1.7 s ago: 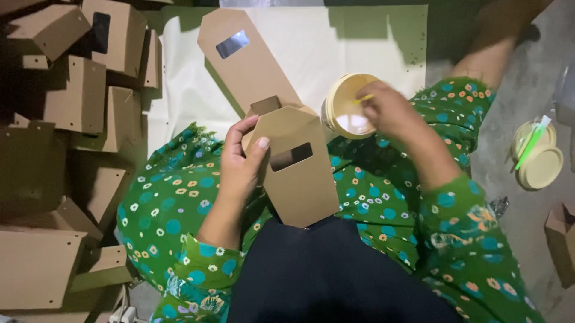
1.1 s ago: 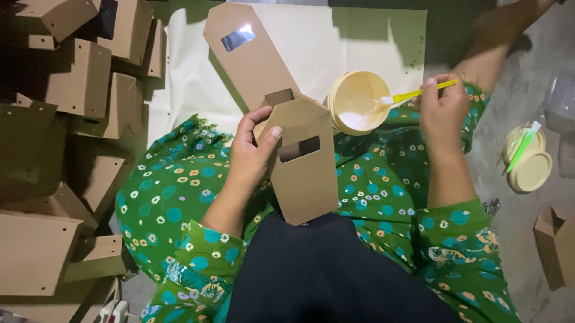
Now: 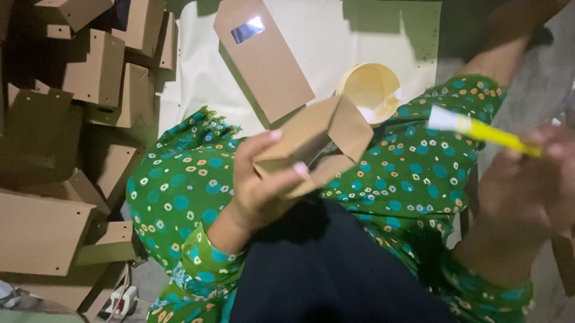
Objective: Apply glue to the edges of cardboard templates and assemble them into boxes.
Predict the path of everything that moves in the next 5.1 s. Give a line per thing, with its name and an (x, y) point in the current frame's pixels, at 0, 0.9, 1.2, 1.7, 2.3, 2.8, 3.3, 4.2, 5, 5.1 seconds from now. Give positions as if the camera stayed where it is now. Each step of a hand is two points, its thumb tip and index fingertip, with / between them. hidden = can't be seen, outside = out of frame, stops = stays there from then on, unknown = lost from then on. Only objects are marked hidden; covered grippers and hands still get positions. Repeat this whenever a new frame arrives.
brown cardboard box with window: (313, 148) (241, 109) (246, 110) (248, 109) (251, 107) stops
yellow glue brush: (490, 134) (379, 196) (384, 190) (379, 186) (373, 192) (395, 162) (389, 152) (395, 152) (380, 147) (378, 155)
left hand: (315, 182)/(301, 172) (290, 168)/(277, 159) (291, 172)/(276, 160) (288, 172)/(277, 160) (289, 167)/(284, 161) (294, 176)/(285, 168) (288, 170)/(287, 177) (291, 165)/(281, 181) (289, 176)/(282, 158) (290, 174)/(287, 165)
right hand: (517, 165)/(542, 146) (408, 222)/(390, 213) (413, 214)/(392, 205) (398, 202)/(384, 194) (387, 207)/(371, 202) (412, 173)/(392, 168) (400, 164)/(385, 157) (417, 159)/(394, 156) (390, 148)/(370, 152) (387, 159)/(368, 158)

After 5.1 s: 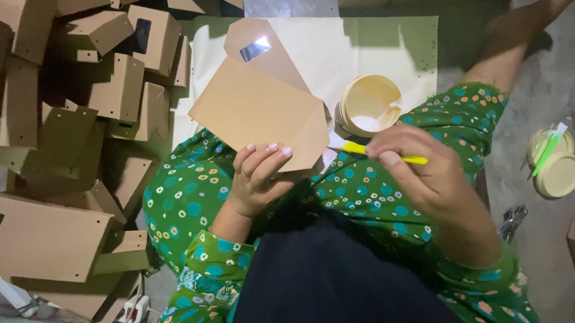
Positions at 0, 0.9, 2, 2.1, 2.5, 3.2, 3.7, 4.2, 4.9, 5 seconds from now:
brown cardboard box with window: (261, 117) (260, 114) (273, 115) (272, 115) (268, 113) (303, 140) (320, 165) (315, 164) stops
yellow glue brush: (377, 152) (374, 170) (387, 150) (363, 161) (343, 171) (451, 128) (373, 125) (422, 91) (388, 106) (409, 105)
left hand: (297, 175)/(293, 166) (295, 171)/(293, 165) (291, 149)/(299, 142) (293, 152)/(299, 147) (292, 153)/(300, 148) (289, 171)/(275, 140) (288, 191)/(293, 141) (284, 183)/(283, 132) stops
right hand: (385, 154)/(368, 155) (380, 174)/(362, 171) (410, 154)/(395, 156) (377, 165)/(363, 166) (348, 178)/(338, 177) (505, 138)/(484, 136) (382, 142)/(365, 132) (460, 73)/(444, 77) (423, 96)/(413, 99) (445, 98)/(437, 97)

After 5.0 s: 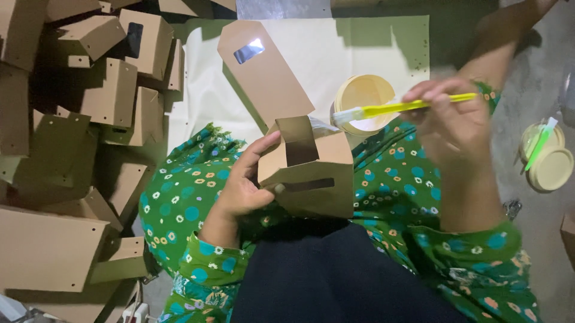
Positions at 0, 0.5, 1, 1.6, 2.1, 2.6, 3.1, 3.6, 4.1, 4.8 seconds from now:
brown cardboard box with window: (308, 167) (319, 171) (320, 171) (327, 177) (329, 183) (325, 186) (329, 180) (329, 180) (331, 181) (256, 125)
yellow glue brush: (402, 107) (360, 141) (379, 157) (379, 147) (328, 152) (315, 146) (363, 91) (350, 119) (342, 128) (359, 182)
left hand: (280, 184)/(277, 136) (284, 191)/(292, 141) (288, 191)/(292, 142) (302, 192)/(300, 140) (317, 190)/(315, 151) (313, 189)/(315, 152) (317, 191)/(317, 152) (313, 187)/(312, 149) (312, 182)/(310, 147) (284, 168)/(287, 153)
right hand: (437, 99)/(429, 99) (395, 158)/(374, 158) (415, 177)/(394, 175) (403, 173)/(391, 168) (339, 174)/(334, 164) (346, 158)/(314, 156) (374, 81)/(368, 87) (365, 122)/(351, 122) (361, 124)/(337, 137) (364, 191)/(359, 185)

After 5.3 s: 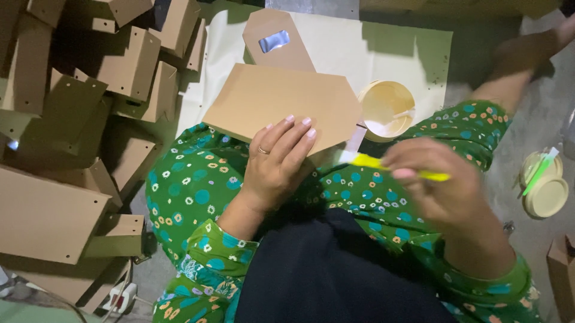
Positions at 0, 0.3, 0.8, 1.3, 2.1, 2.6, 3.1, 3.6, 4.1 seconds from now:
brown cardboard box with window: (286, 109) (286, 110) (284, 110) (284, 109) (284, 108) (339, 61) (382, 49) (359, 79) (345, 78)
yellow glue brush: (391, 165) (395, 159) (394, 165) (392, 155) (393, 156) (500, 119) (492, 123) (454, 107) (430, 100)
left hand: (308, 149)/(312, 136) (309, 146)/(306, 131) (296, 145)/(304, 124) (307, 148)/(318, 135) (309, 152)/(309, 132) (346, 84)/(356, 28) (432, 57)/(423, 33) (379, 72)/(372, 62) (328, 27)/(326, 13)
right hand: (399, 174)/(394, 169) (425, 162)/(410, 161) (418, 173)/(406, 177) (400, 153)/(392, 159) (392, 161)/(386, 159) (532, 129)/(524, 126) (511, 128)/(504, 127) (453, 104)/(452, 102) (429, 99)/(433, 99)

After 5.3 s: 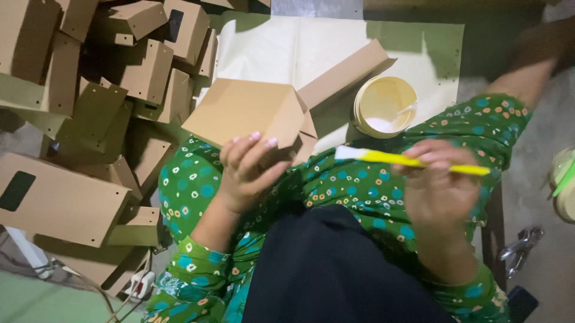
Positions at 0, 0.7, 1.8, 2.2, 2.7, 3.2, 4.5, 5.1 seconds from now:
brown cardboard box with window: (252, 118) (245, 116) (249, 125) (249, 125) (246, 126) (244, 122) (239, 124) (238, 124)
yellow glue brush: (409, 161) (341, 174) (342, 153) (350, 145) (338, 143) (321, 143) (319, 145) (326, 124)
left hand: (292, 162)/(287, 164) (285, 165)/(284, 170) (283, 173)/(279, 181) (284, 171)/(277, 180) (282, 175)/(278, 183) (281, 182)/(279, 177) (276, 180)/(272, 172) (276, 179)/(271, 172)
right hand: (437, 165)/(432, 163) (341, 180)/(338, 177) (337, 154)/(338, 153) (350, 148)/(347, 145) (336, 144)/(332, 144) (313, 148)/(313, 143) (311, 146)/(317, 146) (318, 121)/(323, 127)

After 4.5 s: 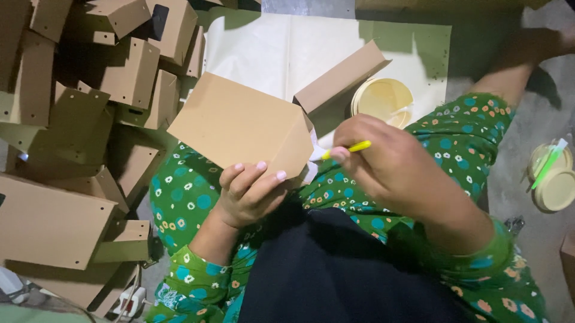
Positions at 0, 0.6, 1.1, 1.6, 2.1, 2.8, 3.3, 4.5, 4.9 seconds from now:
brown cardboard box with window: (244, 127) (244, 127) (244, 128) (250, 132) (257, 136) (258, 134) (246, 130) (314, 159) (353, 193)
yellow glue brush: (341, 151) (350, 130) (344, 161) (421, 139) (409, 98) (330, 175) (303, 179) (475, 134) (462, 168)
left hand: (283, 185)/(280, 178) (283, 184)/(279, 177) (285, 169)/(281, 180) (282, 168)/(284, 169) (271, 163)/(268, 138) (282, 172)/(279, 149) (279, 169)/(281, 156) (295, 201)/(279, 156) (324, 224)/(329, 170)
right hand: (335, 153)/(336, 151) (344, 126)/(346, 132) (346, 163)/(343, 163) (420, 132)/(414, 134) (404, 97)/(407, 98) (332, 177)/(328, 176) (297, 180)/(295, 177) (524, 145)/(497, 123) (461, 183)/(441, 177)

